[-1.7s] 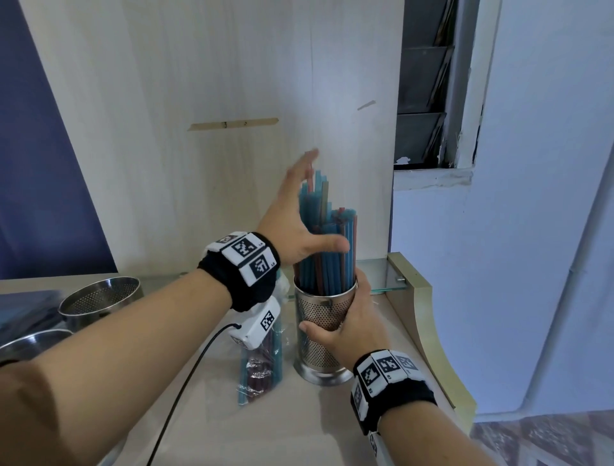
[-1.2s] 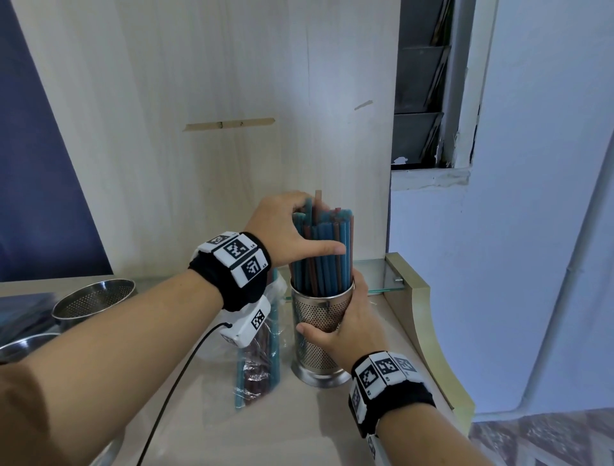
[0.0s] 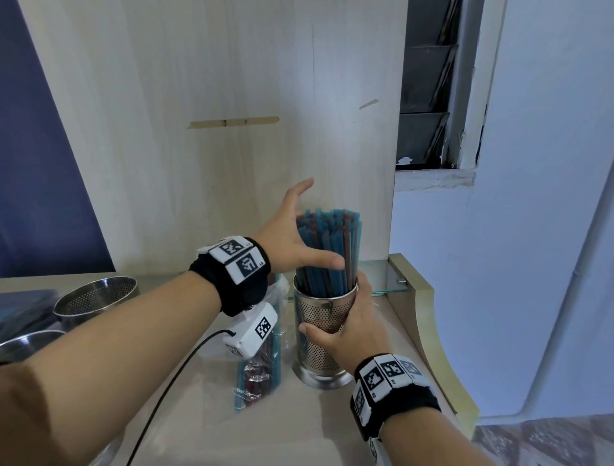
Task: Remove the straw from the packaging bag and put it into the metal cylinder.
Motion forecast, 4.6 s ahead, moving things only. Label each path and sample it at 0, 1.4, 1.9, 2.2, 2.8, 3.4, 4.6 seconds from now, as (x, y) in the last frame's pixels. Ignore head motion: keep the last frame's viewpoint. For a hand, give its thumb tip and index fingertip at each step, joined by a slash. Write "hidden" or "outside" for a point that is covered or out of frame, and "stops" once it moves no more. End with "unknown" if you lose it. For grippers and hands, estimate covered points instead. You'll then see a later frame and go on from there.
handful of blue and red straws: (260, 365) (228, 300) (232, 313) (244, 298) (266, 290) (248, 289) (300, 206)
clear plastic bag: (259, 370) (236, 347) (239, 359) (241, 358) (249, 378) (248, 368) (248, 334)
left hand: (347, 256)/(315, 183) (240, 328)/(221, 275) (254, 345)/(245, 312) (263, 337)/(236, 291) (267, 345)/(254, 307) (274, 347)/(246, 298) (253, 324)/(241, 287)
right hand: (301, 329)/(347, 269) (301, 329)/(345, 270) (302, 329)/(348, 269) (298, 322)/(351, 263) (222, 289)/(265, 270) (223, 285)/(242, 276) (289, 174)/(291, 169)

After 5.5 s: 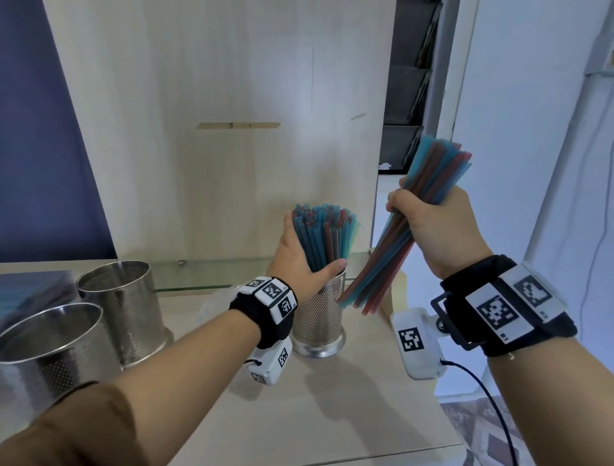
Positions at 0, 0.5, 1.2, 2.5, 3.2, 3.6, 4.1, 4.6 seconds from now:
bunch of blue and red straws: (324, 240) (331, 241) (327, 239) (316, 234) (315, 234) (318, 233) (312, 235) (312, 237)
handful of blue and red straws: (408, 223) (422, 220) (408, 201) (405, 189) (379, 188) (368, 189) (358, 196) (343, 200)
left hand: (346, 262)/(291, 209) (343, 277)/(315, 218) (332, 245)/(288, 193) (337, 263)/(293, 200) (345, 265)/(297, 203) (342, 268)/(301, 198) (333, 265)/(310, 216) (336, 270)/(310, 213)
right hand: (390, 196)/(396, 194) (404, 196)/(409, 194) (391, 176)/(398, 171) (401, 161)/(408, 159) (371, 163)/(377, 161) (357, 163)/(362, 162) (344, 170)/(348, 171) (326, 187)/(332, 191)

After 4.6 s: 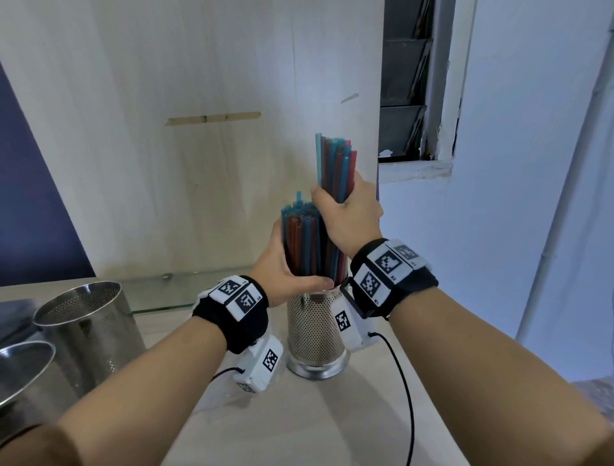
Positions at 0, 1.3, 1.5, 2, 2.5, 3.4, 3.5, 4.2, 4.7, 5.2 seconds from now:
perforated metal cylinder: (315, 331) (315, 331) (315, 331) (315, 331) (315, 331) (315, 331) (315, 331) (328, 336) (376, 328) (368, 320)
bunch of blue and red straws: (301, 244) (294, 248) (295, 248) (293, 248) (296, 251) (309, 250) (309, 245) (319, 254) (374, 246) (374, 241)
handful of blue and red straws: (335, 197) (323, 227) (325, 236) (323, 241) (325, 250) (336, 249) (337, 245) (345, 255) (400, 248) (401, 240)
left hand: (331, 281)/(299, 215) (323, 284)/(292, 219) (325, 285)/(294, 218) (323, 287)/(293, 221) (323, 296)/(292, 220) (326, 300)/(291, 197) (318, 295)/(298, 178) (254, 346)/(234, 248) (255, 417)/(250, 296) (237, 381)/(230, 343)
right hand: (313, 184)/(321, 187) (335, 167)/(304, 142) (340, 197)/(303, 178) (329, 238)/(302, 194) (331, 256)/(305, 202) (309, 267)/(349, 194) (307, 271)/(356, 195) (315, 314)/(341, 258) (365, 304)/(393, 264) (317, 340)/(335, 252)

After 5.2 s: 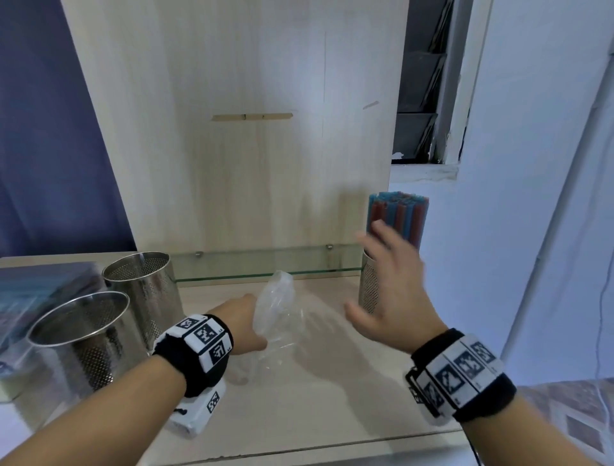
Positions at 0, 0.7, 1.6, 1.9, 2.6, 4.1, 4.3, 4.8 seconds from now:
clear plastic bag: (272, 322) (317, 291) (297, 290) (297, 314) (282, 292) (285, 286) stops
perforated metal cylinder: (88, 346) (88, 346) (88, 346) (88, 346) (135, 360) (328, 318) stops
full plastic pack of straws: (40, 298) (40, 298) (40, 298) (40, 298) (40, 298) outside outside outside
left hand: (266, 340)/(259, 310) (338, 346)/(319, 261) (275, 315)/(256, 239) (201, 300)/(171, 273) (169, 325)/(118, 279) (63, 309)/(44, 288) (30, 278)/(33, 284) outside
right hand: (341, 301)/(358, 232) (327, 286)/(323, 276) (310, 311)/(321, 262) (328, 312)/(315, 300) (291, 311)/(298, 280) (309, 296)/(347, 256) stops

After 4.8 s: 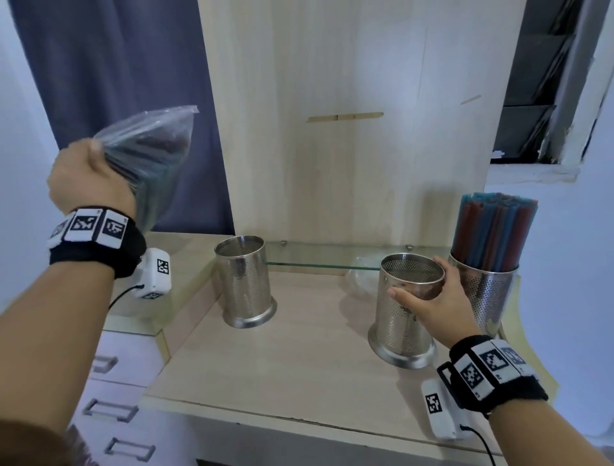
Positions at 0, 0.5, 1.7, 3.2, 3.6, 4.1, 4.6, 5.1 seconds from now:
perforated metal cylinder: (407, 309) (383, 306) stops
full plastic pack of straws: (144, 163) (230, 95) (322, 303) (321, 309) (320, 308) (325, 310) stops
left hand: (89, 139)/(104, 151) (159, 95)/(184, 105) (302, 221)/(306, 217) (320, 191)/(318, 214) (325, 195)/(316, 213) (321, 201)/(319, 198) (320, 201)/(328, 193) (335, 206)/(332, 196)
right hand: (390, 292)/(430, 257) (363, 237)/(404, 186) (336, 207)/(342, 225) (323, 193)/(326, 207) (331, 204)/(333, 218) (339, 203)/(340, 206) (333, 189)/(336, 197) (333, 193)/(340, 189)

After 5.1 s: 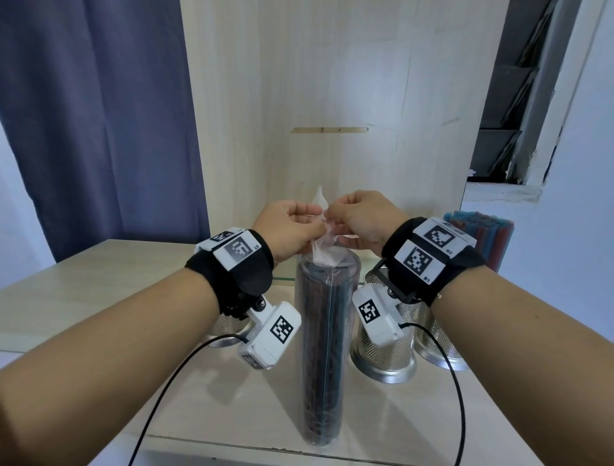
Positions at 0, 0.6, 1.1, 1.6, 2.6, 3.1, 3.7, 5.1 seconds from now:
full plastic pack of straws: (324, 341) (322, 333) (322, 335) (323, 332) (323, 340) (323, 335) (317, 324) (310, 323)
left hand: (326, 224)/(323, 213) (304, 210)/(301, 197) (309, 276)/(288, 256) (304, 258)/(285, 287) (304, 318)/(306, 239) (307, 317)/(304, 236) (303, 319)/(319, 269) (299, 330)/(299, 276)
right hand: (324, 211)/(331, 206) (351, 207)/(338, 196) (346, 269)/(356, 251) (358, 239)/(366, 270) (353, 321)/(329, 244) (340, 319)/(322, 248) (333, 313)/(315, 260) (315, 313)/(342, 251)

